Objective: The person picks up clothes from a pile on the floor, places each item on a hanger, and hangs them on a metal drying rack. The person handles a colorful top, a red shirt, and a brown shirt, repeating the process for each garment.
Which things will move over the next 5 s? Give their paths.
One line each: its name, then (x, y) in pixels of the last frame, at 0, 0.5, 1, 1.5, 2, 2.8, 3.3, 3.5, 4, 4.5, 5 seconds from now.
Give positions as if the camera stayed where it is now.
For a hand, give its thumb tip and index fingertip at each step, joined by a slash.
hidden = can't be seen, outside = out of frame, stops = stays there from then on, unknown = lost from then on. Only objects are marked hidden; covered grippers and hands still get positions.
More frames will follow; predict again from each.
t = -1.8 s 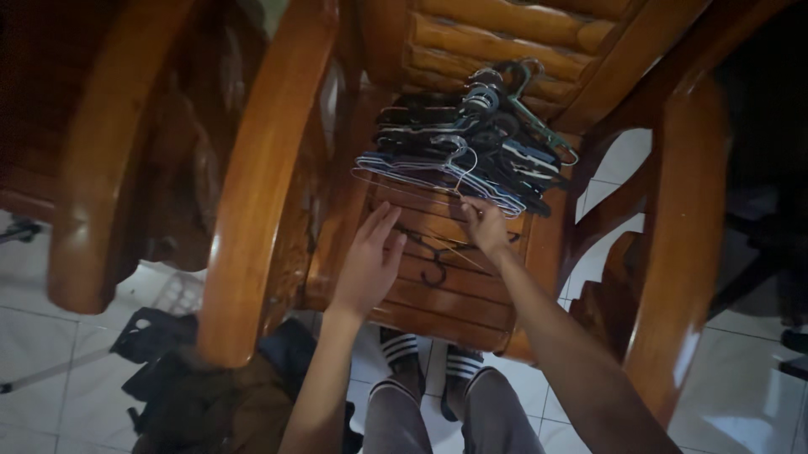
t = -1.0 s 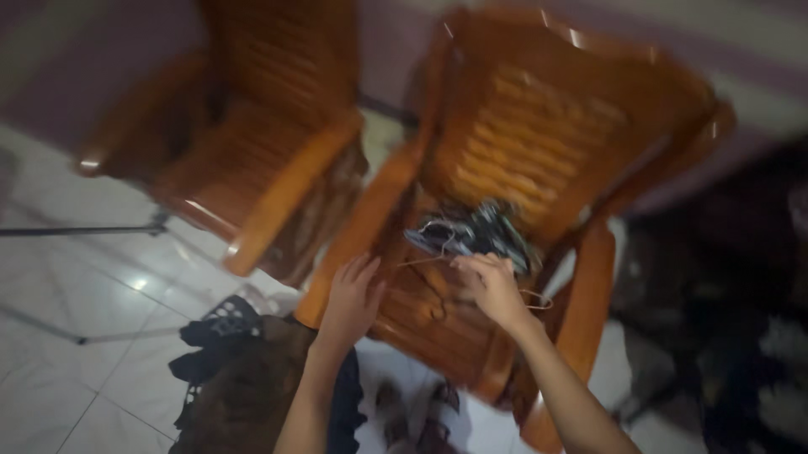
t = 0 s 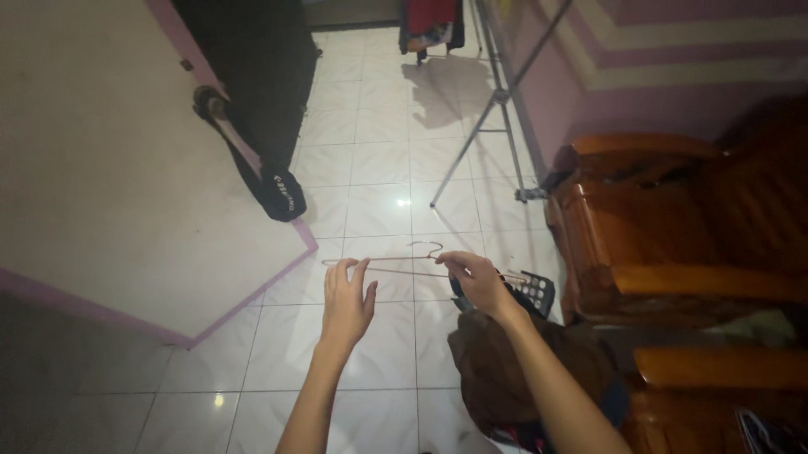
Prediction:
copper wire hanger: (427, 266) (454, 209) (551, 237) (574, 361) (579, 435) (577, 395) (546, 380) (555, 386) (556, 385) (552, 424) outside
brown shirt: (518, 378) (518, 378) (518, 378) (518, 378) (511, 416) (496, 394) (496, 368) (495, 368) (496, 365) (502, 377) (510, 368)
left hand: (374, 285)/(367, 261) (427, 203)/(427, 191) (522, 203)/(535, 204) (558, 310)/(576, 308) (524, 385)/(530, 389) (515, 383)/(531, 393) (550, 312)/(553, 301) (513, 315)/(519, 309) (534, 320)/(547, 311) (556, 328)/(574, 311) (536, 294)/(577, 298)
right hand: (449, 265)/(441, 261) (480, 205)/(473, 203) (579, 253)/(581, 245) (590, 370)/(595, 373) (591, 448)/(593, 450) (559, 406)/(569, 424) (536, 375)/(536, 379) (548, 394)/(548, 407) (545, 380)/(564, 395) (549, 410)/(560, 427) (569, 435)/outside

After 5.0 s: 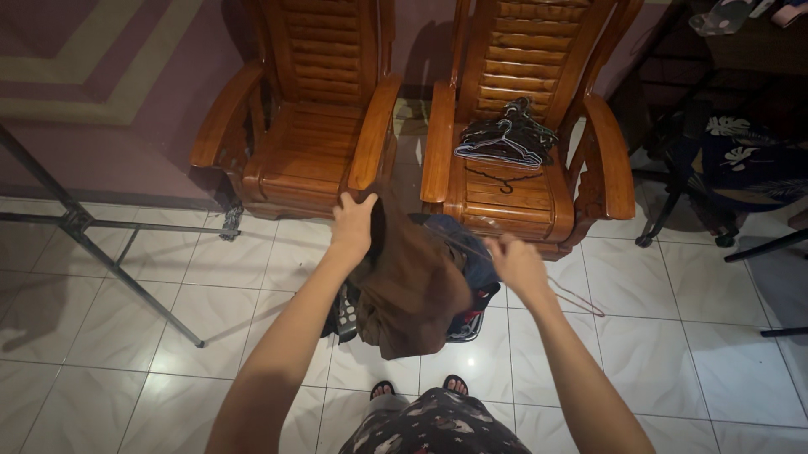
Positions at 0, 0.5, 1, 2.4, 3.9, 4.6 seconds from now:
copper wire hanger: (515, 270) (515, 233) (439, 218) (434, 201) (377, 207) (416, 213)
left hand: (360, 228)/(374, 195) (355, 223)/(378, 190) (403, 228)/(439, 201) (420, 197)/(414, 193) (356, 200)/(354, 193) (397, 206)/(396, 196)
right hand: (486, 239)/(500, 248) (522, 206)/(521, 214) (435, 217)/(435, 219) (458, 220)/(461, 217) (485, 225)/(480, 218) (468, 223)/(463, 214)

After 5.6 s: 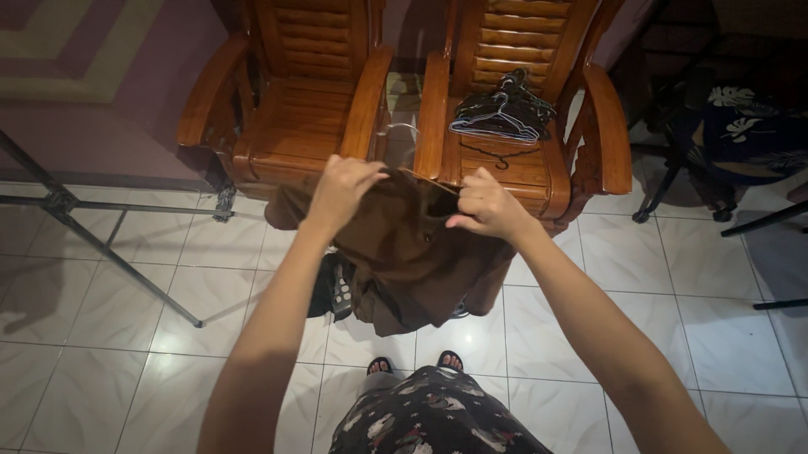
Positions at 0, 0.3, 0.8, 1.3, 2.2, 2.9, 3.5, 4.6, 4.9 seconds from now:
copper wire hanger: (407, 184) (380, 181) (380, 179) (404, 194) (435, 206) (453, 194) (448, 199) (376, 174) (387, 189)
brown shirt: (404, 242) (395, 240) (395, 240) (404, 249) (414, 256) (420, 249) (412, 249) (414, 228) (412, 235)
left hand: (381, 178)/(380, 167) (355, 176)/(354, 168) (363, 172)/(360, 161) (381, 183)/(380, 172) (420, 203)/(419, 192) (358, 198)/(365, 187) (357, 185)/(336, 158) (340, 189)/(336, 189) (366, 197)/(360, 191)
right hand: (447, 227)/(477, 214) (470, 228)/(502, 219) (463, 225)/(496, 214) (455, 230)/(489, 218) (450, 213)/(475, 220) (468, 189)/(474, 189) (470, 194)/(457, 182) (531, 211)/(527, 203) (506, 179)/(507, 165)

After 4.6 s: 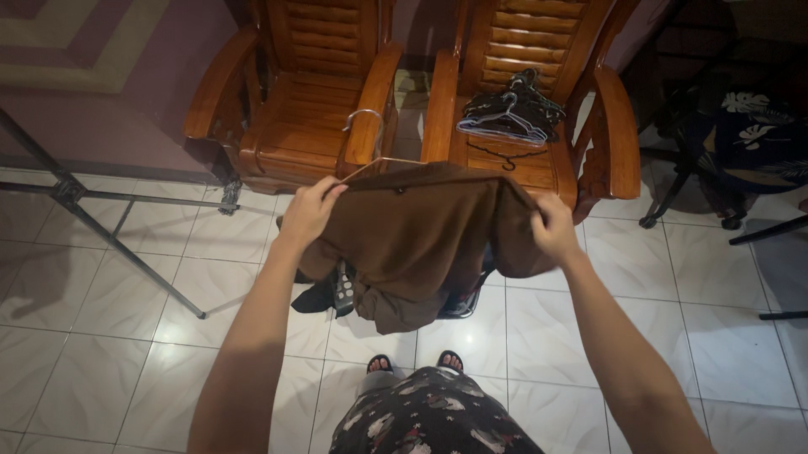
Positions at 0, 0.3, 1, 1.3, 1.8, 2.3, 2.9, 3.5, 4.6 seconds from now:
copper wire hanger: (381, 174) (392, 190) (461, 192) (465, 194) (461, 195) (415, 194) (418, 203) (372, 173) (424, 199)
brown shirt: (419, 230) (417, 237) (430, 240) (425, 242) (418, 243) (419, 248) (425, 252) (418, 228) (411, 254)
left hand: (345, 189)/(341, 189) (371, 198)/(365, 191) (369, 220)/(363, 201) (371, 213)/(374, 200) (358, 200)/(353, 189) (384, 189)/(385, 188) (390, 198)/(390, 191) (349, 174)/(344, 169) (403, 199)/(402, 195)
right hand: (538, 214)/(534, 205) (513, 182)/(514, 168) (482, 187)/(472, 172) (487, 186)/(476, 173) (483, 187)/(469, 175) (476, 204)/(481, 200) (481, 195)/(488, 173) (547, 192)/(541, 175) (476, 194)/(481, 169)

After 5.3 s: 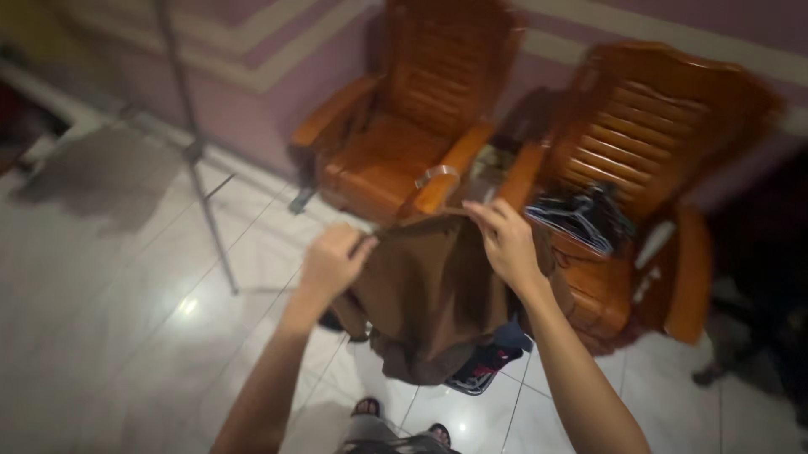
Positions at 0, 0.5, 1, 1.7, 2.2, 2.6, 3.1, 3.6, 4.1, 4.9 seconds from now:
copper wire hanger: (436, 224) (215, 219) (9, 234) outside outside outside outside outside outside outside
brown shirt: (436, 288) (197, 295) (1, 318) outside outside outside outside outside outside outside
left hand: (374, 240)/(361, 239) (145, 268)/(133, 261) outside outside outside outside outside outside outside outside
right hand: (475, 220)/(468, 205) (256, 197)/(246, 190) (56, 208)/(48, 203) outside outside outside outside outside outside outside

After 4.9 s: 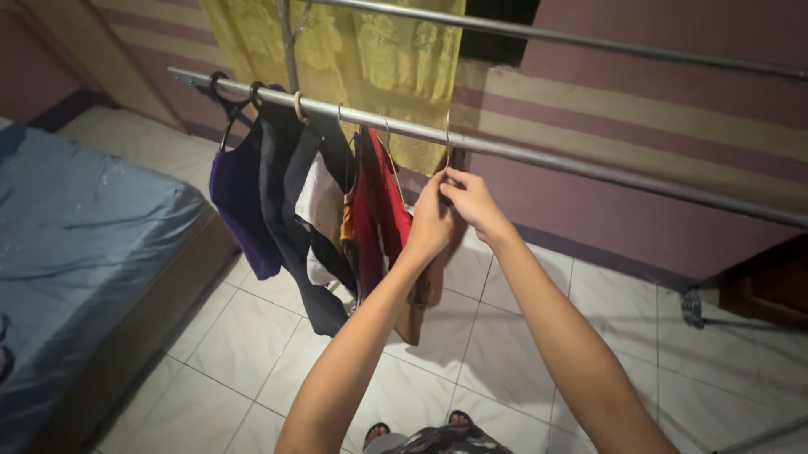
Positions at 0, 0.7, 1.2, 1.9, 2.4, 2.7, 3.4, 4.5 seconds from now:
copper wire hanger: (446, 179) (408, 174) (403, 164) (403, 164) hidden hidden hidden hidden
brown shirt: (427, 265) (405, 272) (295, 263) (295, 263) (295, 263) (295, 263) hidden hidden
left hand: (452, 201)/(446, 169) (407, 209)/(405, 167) (403, 216)/(392, 185) (326, 203)/(328, 183) (457, 330)/(465, 305) (521, 393)/(530, 368) outside outside
right hand: (442, 185)/(439, 173) (447, 204)/(445, 187) (431, 211)/(435, 181) (439, 272)/(452, 242) (515, 349)/(538, 319) outside outside outside

